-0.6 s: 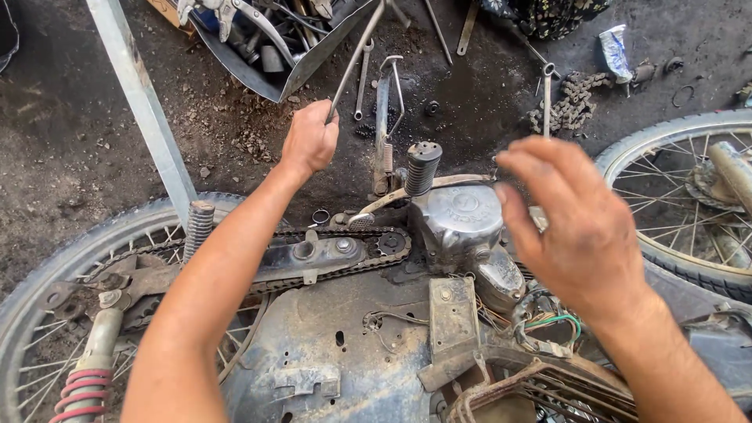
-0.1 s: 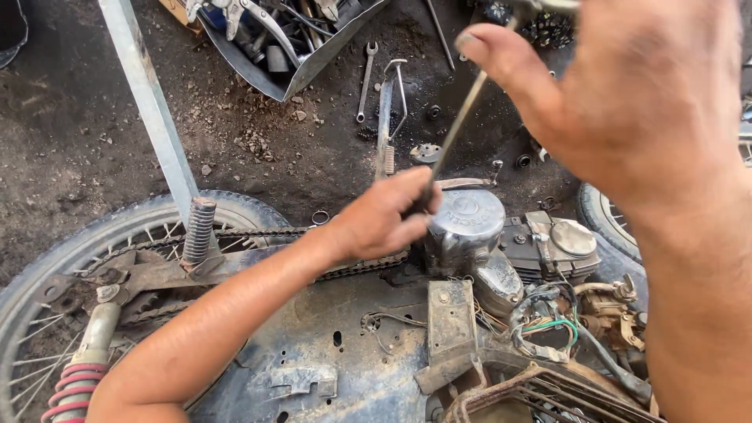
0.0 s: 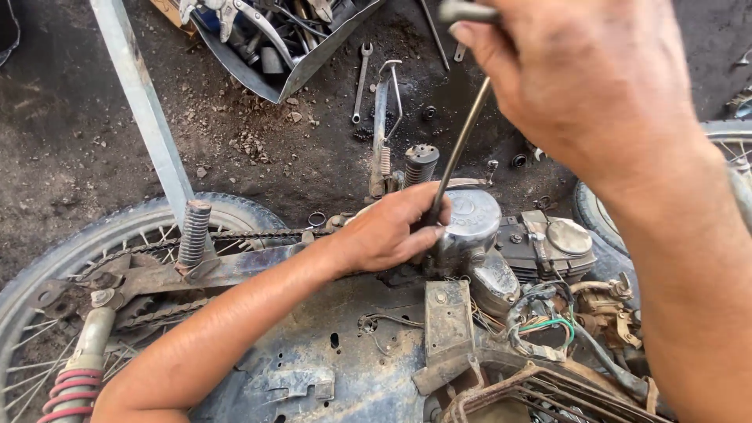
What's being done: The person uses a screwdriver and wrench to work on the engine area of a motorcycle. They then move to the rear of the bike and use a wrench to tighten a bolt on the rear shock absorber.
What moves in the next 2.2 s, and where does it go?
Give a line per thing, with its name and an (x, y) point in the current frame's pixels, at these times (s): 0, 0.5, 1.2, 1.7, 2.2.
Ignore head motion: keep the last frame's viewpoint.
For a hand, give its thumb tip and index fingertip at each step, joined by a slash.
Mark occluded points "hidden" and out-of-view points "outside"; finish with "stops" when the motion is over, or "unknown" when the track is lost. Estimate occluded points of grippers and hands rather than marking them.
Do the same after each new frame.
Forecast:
metal T-handle socket wrench: (470, 121) (451, 135) (431, 251) (447, 160) (469, 128)
left hand: (438, 232)/(441, 212) (447, 233)/(461, 190) (435, 237)/(441, 217) (443, 242)/(444, 226) (454, 239)/(456, 218)
right hand: (483, 52)/(508, 21) (414, 62)/(459, 48) (432, 63)/(455, 46) (412, 59)/(465, 78) (547, 11)/(485, 37)

